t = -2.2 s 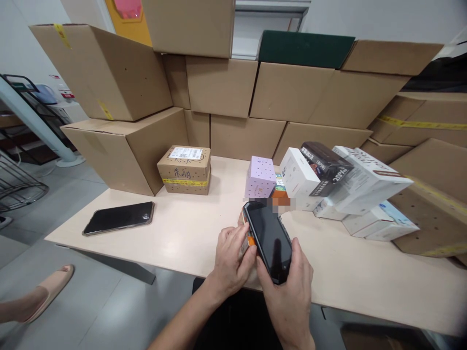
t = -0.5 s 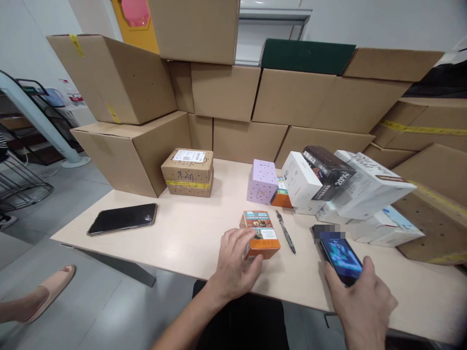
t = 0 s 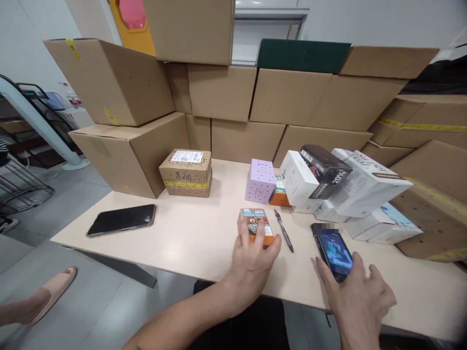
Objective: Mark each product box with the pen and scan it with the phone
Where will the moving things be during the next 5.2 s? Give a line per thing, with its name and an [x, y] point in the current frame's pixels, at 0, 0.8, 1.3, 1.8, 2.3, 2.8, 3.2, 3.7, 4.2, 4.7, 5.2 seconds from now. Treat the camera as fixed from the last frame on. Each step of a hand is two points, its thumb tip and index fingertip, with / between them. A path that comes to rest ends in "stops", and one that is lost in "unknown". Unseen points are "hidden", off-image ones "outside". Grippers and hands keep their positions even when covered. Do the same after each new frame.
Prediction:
black handheld scanner phone: [333, 252] [342, 256] stops
small orange baking powder box: [256, 227] [244, 182] [243, 174] stops
small printed cardboard box with yellow tape: [187, 172] [187, 172] [191, 173] [183, 195] [233, 215] [246, 216] [246, 224] [250, 219] stops
black pen: [284, 230] [284, 230] [284, 230] [284, 230] [284, 230] [284, 230] [284, 230] [284, 230] [306, 233] [332, 236] [365, 240]
left hand: [268, 249]/[279, 237] [238, 191]/[248, 171] [192, 159]/[178, 156] [185, 207]/[147, 186] [201, 239]/[202, 220] [206, 234]/[212, 217] [201, 243]/[210, 222] [217, 248]/[212, 223] [219, 250]/[207, 218] [235, 241]/[236, 223] [238, 245]/[246, 232]
right hand: [319, 257]/[353, 251] [298, 258]/[299, 251] [298, 259]/[297, 251] [223, 228]/[234, 209] [250, 252]/[260, 230] [265, 253]/[272, 232] [282, 252]/[272, 233] [272, 250]/[269, 235] [283, 253]/[280, 237] [286, 235]/[284, 239] [330, 227]/[334, 232]

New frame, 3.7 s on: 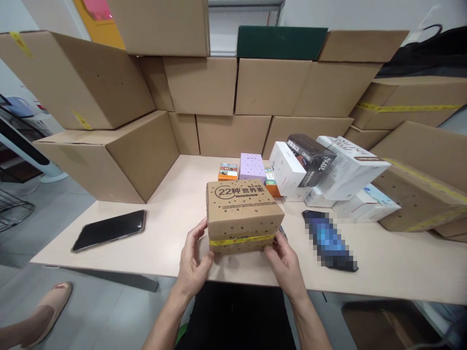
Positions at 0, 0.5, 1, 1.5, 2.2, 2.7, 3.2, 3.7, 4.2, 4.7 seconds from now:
small printed cardboard box with yellow tape: [243, 215] [244, 218] [244, 217] [244, 216] [240, 216] [240, 216] [240, 216] [241, 212] [236, 207] [230, 209]
black pen: [282, 231] [303, 230] [325, 228] [350, 227] [302, 209] [299, 209] [299, 208] [316, 212] [274, 220] [276, 227]
left hand: [211, 248]/[205, 223] [214, 250]/[198, 219] [229, 239]/[227, 222] [232, 242]/[237, 230] [237, 237]/[246, 227] [238, 236]/[246, 229] [238, 236]/[246, 228] [240, 231]/[242, 224] [235, 223]/[237, 215] [233, 250]/[241, 244]
right hand: [266, 242]/[263, 228] [277, 244]/[273, 229] [279, 226]/[278, 230] [318, 214]/[322, 218] [273, 206]/[271, 215] [271, 207]/[269, 219] [270, 206]/[268, 218] [297, 211]/[292, 220] [269, 222]/[275, 226] [318, 246]/[358, 239]

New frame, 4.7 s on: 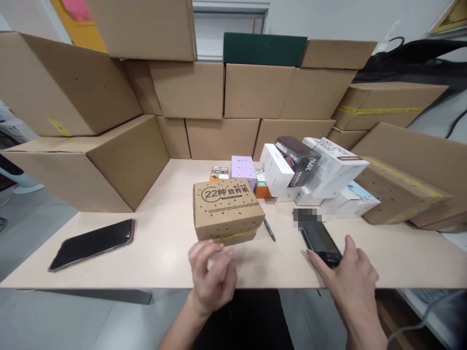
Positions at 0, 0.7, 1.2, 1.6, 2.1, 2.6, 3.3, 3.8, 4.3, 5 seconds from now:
black handheld scanner phone: [317, 237] [310, 243] [287, 247] [251, 254] [244, 254] [242, 249] [244, 249] [262, 247] [319, 245] [323, 245]
left hand: [227, 255]/[234, 250] [244, 260]/[251, 255] [245, 265]/[250, 250] [230, 257]/[226, 233] [242, 253]/[224, 228] [239, 253]/[225, 228] [239, 255]/[223, 228] [245, 261]/[232, 232] [210, 241]/[200, 224] [211, 234]/[205, 215]
right hand: [310, 245]/[346, 235] [305, 252]/[334, 238] unknown

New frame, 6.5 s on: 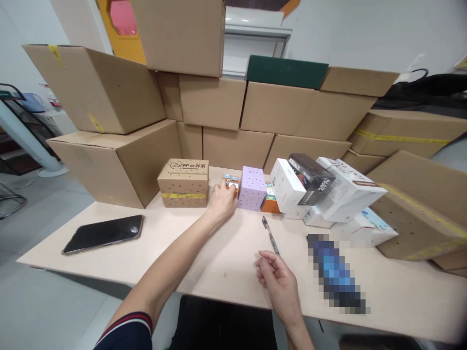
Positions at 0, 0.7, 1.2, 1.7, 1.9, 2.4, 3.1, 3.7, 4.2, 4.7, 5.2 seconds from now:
small orange baking powder box: [231, 186] [222, 218] [237, 235] [238, 233] [236, 232] [242, 232] [238, 227] [236, 224] [237, 223] [237, 225] [236, 229]
left hand: [235, 196]/[235, 189] [219, 221]/[215, 205] [222, 241]/[215, 222] [233, 250]/[228, 223] [242, 253]/[220, 218] [236, 243]/[225, 220] [228, 235]/[231, 222] [226, 238]/[223, 226] [225, 238]/[221, 223] [226, 238]/[221, 223] [226, 244]/[228, 230]
right hand: [262, 258]/[259, 255] [254, 259]/[252, 254] [247, 244]/[246, 228] [249, 247]/[252, 227] [249, 249]/[249, 228] [251, 248]/[256, 228] [246, 251]/[251, 228] [248, 256]/[244, 238] [249, 254]/[244, 238] [251, 251]/[250, 232] [273, 241]/[278, 244]

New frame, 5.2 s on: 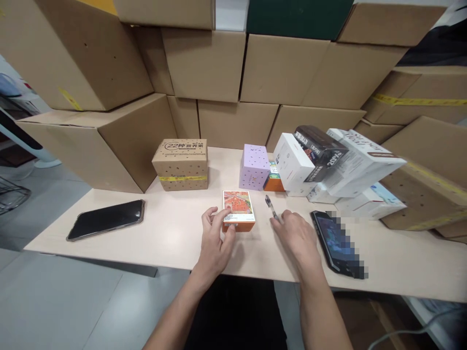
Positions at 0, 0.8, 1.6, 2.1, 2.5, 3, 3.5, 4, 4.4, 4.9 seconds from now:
black handheld scanner phone: [337, 244] [337, 244] [337, 244] [337, 244] [337, 244] [337, 244] [337, 244] [332, 239] [328, 235] [304, 239]
small orange baking powder box: [239, 210] [244, 211] [238, 212] [238, 211] [238, 212] [244, 212] [244, 211] [248, 207] [248, 209] [247, 213]
black pen: [274, 211] [291, 200] [266, 200] [263, 200] [263, 201] [294, 206] [267, 221] stops
left hand: [229, 225]/[230, 210] [239, 229]/[243, 218] [240, 230]/[243, 215] [240, 229]/[243, 215] [240, 230]/[243, 215] [238, 232]/[242, 216] [239, 232]/[242, 215] [240, 229]/[244, 214] [240, 229]/[242, 211] [238, 231]/[235, 219]
right hand: [275, 218]/[280, 221] [273, 192]/[266, 190] [245, 199]/[245, 207] [244, 200]/[244, 208] [244, 199]/[245, 208] [274, 196]/[270, 197] [275, 215]/[262, 203] [318, 253]/[357, 244] [317, 244]/[350, 236] [295, 254]/[329, 237]

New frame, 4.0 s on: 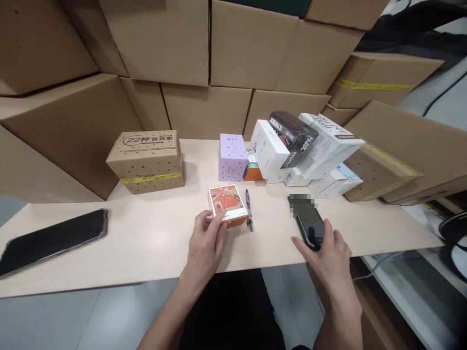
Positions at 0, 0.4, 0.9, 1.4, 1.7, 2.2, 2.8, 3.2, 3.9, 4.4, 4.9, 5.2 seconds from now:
black handheld scanner phone: [307, 221] [304, 218] [284, 228] [238, 226] [232, 229] [232, 227] [233, 226] [233, 226] [233, 226] [279, 216] [296, 216] [299, 220]
small orange baking powder box: [228, 204] [227, 206] [226, 211] [206, 217] [206, 217] [206, 217] [206, 217] [206, 217] [206, 217] [223, 215] [224, 208] [202, 182]
left hand: [221, 226]/[224, 210] [222, 227]/[222, 207] [220, 230]/[216, 217] [214, 236]/[212, 219] [221, 238]/[211, 215] [223, 236]/[214, 214] [223, 235]/[214, 212] [224, 235]/[214, 213] [222, 235]/[214, 212] [216, 233]/[207, 215] [237, 223]/[252, 212] [213, 196]/[223, 189]
right hand: [296, 236]/[328, 221] [295, 228]/[322, 215] [277, 242]/[306, 221] [233, 245]/[258, 221] [227, 246]/[250, 225] [226, 243]/[248, 225] [225, 242]/[248, 225] [226, 242]/[249, 224] [225, 243]/[249, 224] [264, 232]/[297, 217] [289, 227]/[308, 215] [288, 228]/[307, 216]

